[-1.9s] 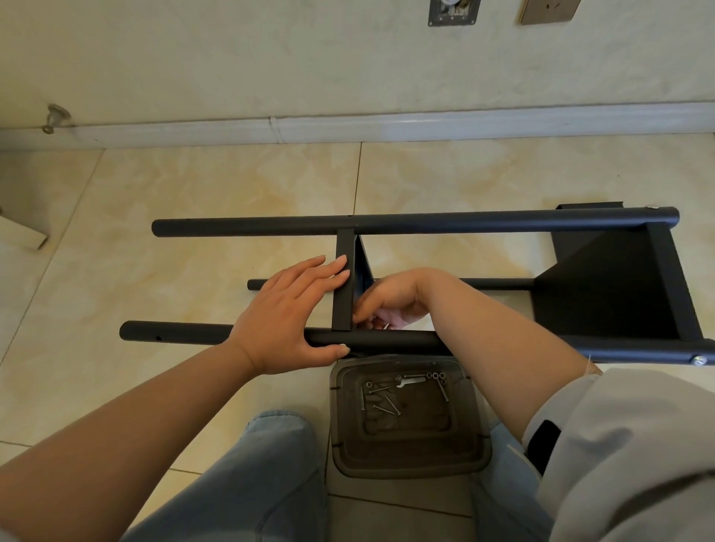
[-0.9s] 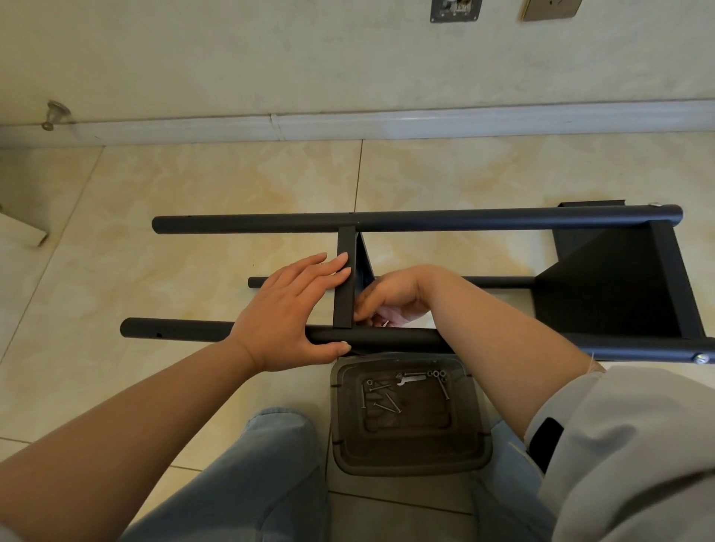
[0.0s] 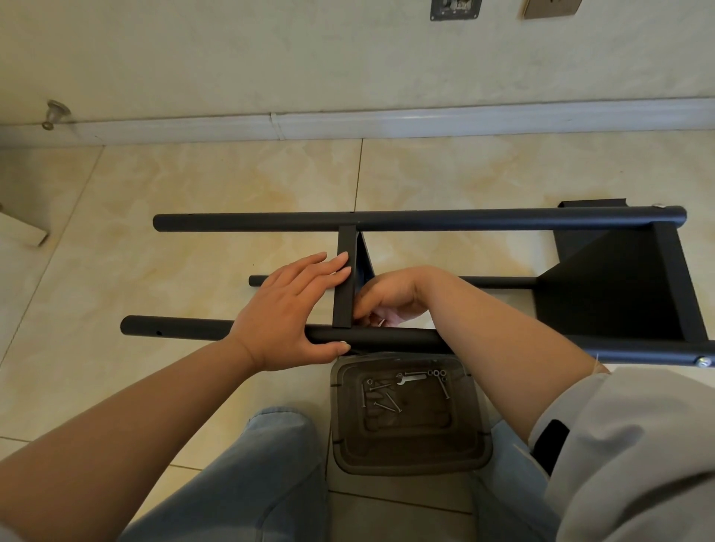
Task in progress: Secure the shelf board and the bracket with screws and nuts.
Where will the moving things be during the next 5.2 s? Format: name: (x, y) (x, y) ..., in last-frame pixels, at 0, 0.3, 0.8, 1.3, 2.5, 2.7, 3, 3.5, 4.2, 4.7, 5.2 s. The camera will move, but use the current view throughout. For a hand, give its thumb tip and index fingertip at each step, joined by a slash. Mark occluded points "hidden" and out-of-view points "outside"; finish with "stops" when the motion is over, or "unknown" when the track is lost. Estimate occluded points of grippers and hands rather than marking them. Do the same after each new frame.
black metal shelf frame: (423, 272) (423, 271) (423, 271) (424, 271) (397, 260) (392, 254) (386, 281) (388, 259) (382, 240) stops
left hand: (352, 341)/(349, 266) (352, 341)/(349, 266) (352, 341)/(349, 266) (351, 341)/(349, 267) (348, 324)/(342, 262) (351, 322)/(344, 262) (362, 355)/(339, 278) (359, 333)/(339, 262) (347, 277)/(327, 248) (362, 283)/(342, 290) (367, 296)/(352, 298)
right hand: (350, 320)/(346, 328) (351, 320)/(345, 328) (352, 321)/(342, 327) (353, 322)/(347, 329) (383, 198)/(393, 196) (383, 194)/(391, 191) (387, 221)/(392, 205) (393, 228)/(391, 206) (391, 267)/(387, 244) (399, 284)/(389, 263) (405, 293)/(394, 277)

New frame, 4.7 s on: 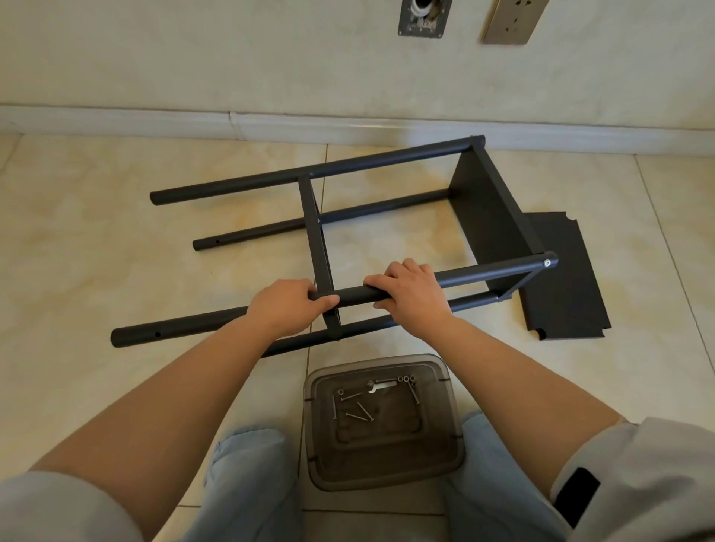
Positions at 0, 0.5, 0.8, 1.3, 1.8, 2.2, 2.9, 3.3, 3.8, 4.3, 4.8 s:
silver screw: (353, 396) (353, 396) (353, 396) (353, 396) (353, 396) (353, 396) (351, 397) (349, 397) (356, 336) hidden hidden
left hand: (337, 293)/(315, 300) (341, 306)/(324, 307) (339, 315)/(326, 308) (347, 338)/(339, 320) (341, 341)/(340, 315) (342, 338)/(345, 282) (335, 337)/(346, 285) (336, 337)/(347, 286) (344, 336)/(347, 287) stops
right hand: (374, 293)/(363, 272) (379, 302)/(367, 286) (379, 303)/(367, 288) (358, 324)/(353, 303) (355, 325)/(347, 304) (364, 328)/(363, 311) (354, 398)/(344, 385) (347, 407)/(343, 401) (355, 352)/(341, 343) (350, 335)/(339, 335) (349, 329)/(339, 326)

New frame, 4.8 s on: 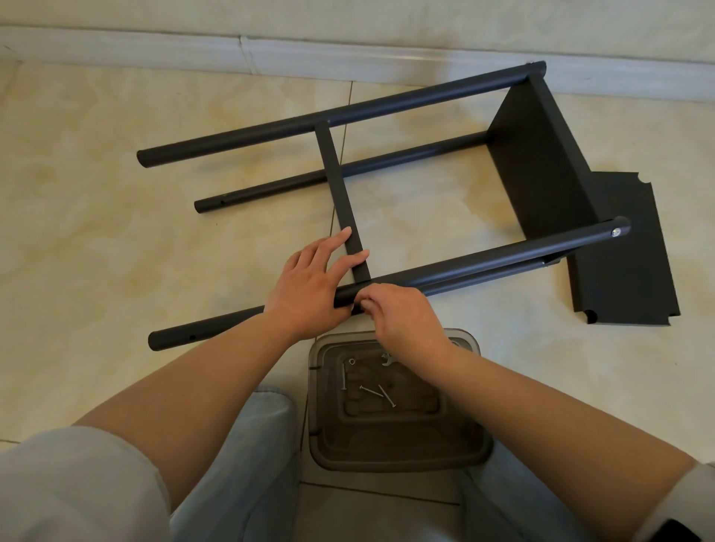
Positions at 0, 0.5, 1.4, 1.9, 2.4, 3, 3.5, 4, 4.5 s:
left hand: (356, 300)/(366, 246) (355, 300)/(365, 245) (356, 298)/(366, 244) (355, 298)/(366, 244) (357, 298)/(366, 245) (370, 300)/(363, 250) (352, 314)/(354, 267) stops
right hand: (365, 294)/(354, 291) (364, 289)/(351, 292) (361, 298)/(353, 290) (362, 303)/(372, 295) (361, 289)/(371, 286) (358, 293)/(387, 271) (364, 384)/(358, 374) (348, 380)/(334, 358) (356, 371)/(343, 351)

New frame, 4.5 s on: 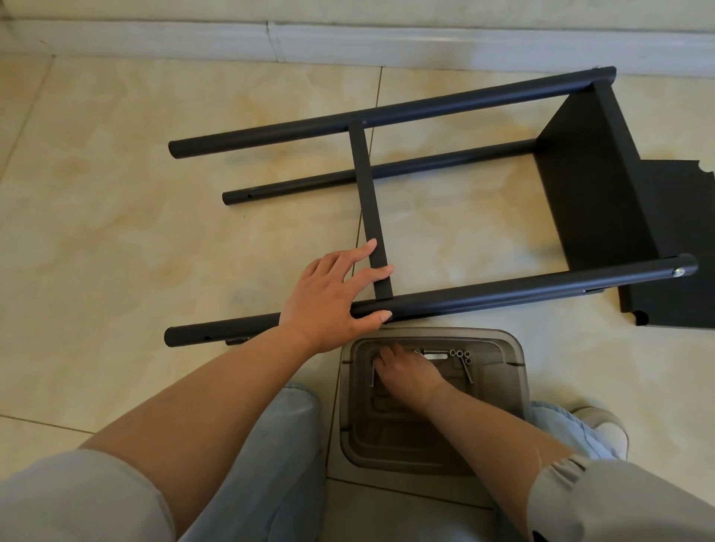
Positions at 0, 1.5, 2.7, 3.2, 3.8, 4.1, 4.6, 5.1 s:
black metal shelf frame: (430, 204) (424, 203) (405, 219) stops
left hand: (388, 308)/(390, 262) (380, 306)/(381, 265) (333, 328)/(342, 281) stops
right hand: (387, 368)/(372, 348) (406, 283)/(398, 272) (345, 307)/(346, 315) stops

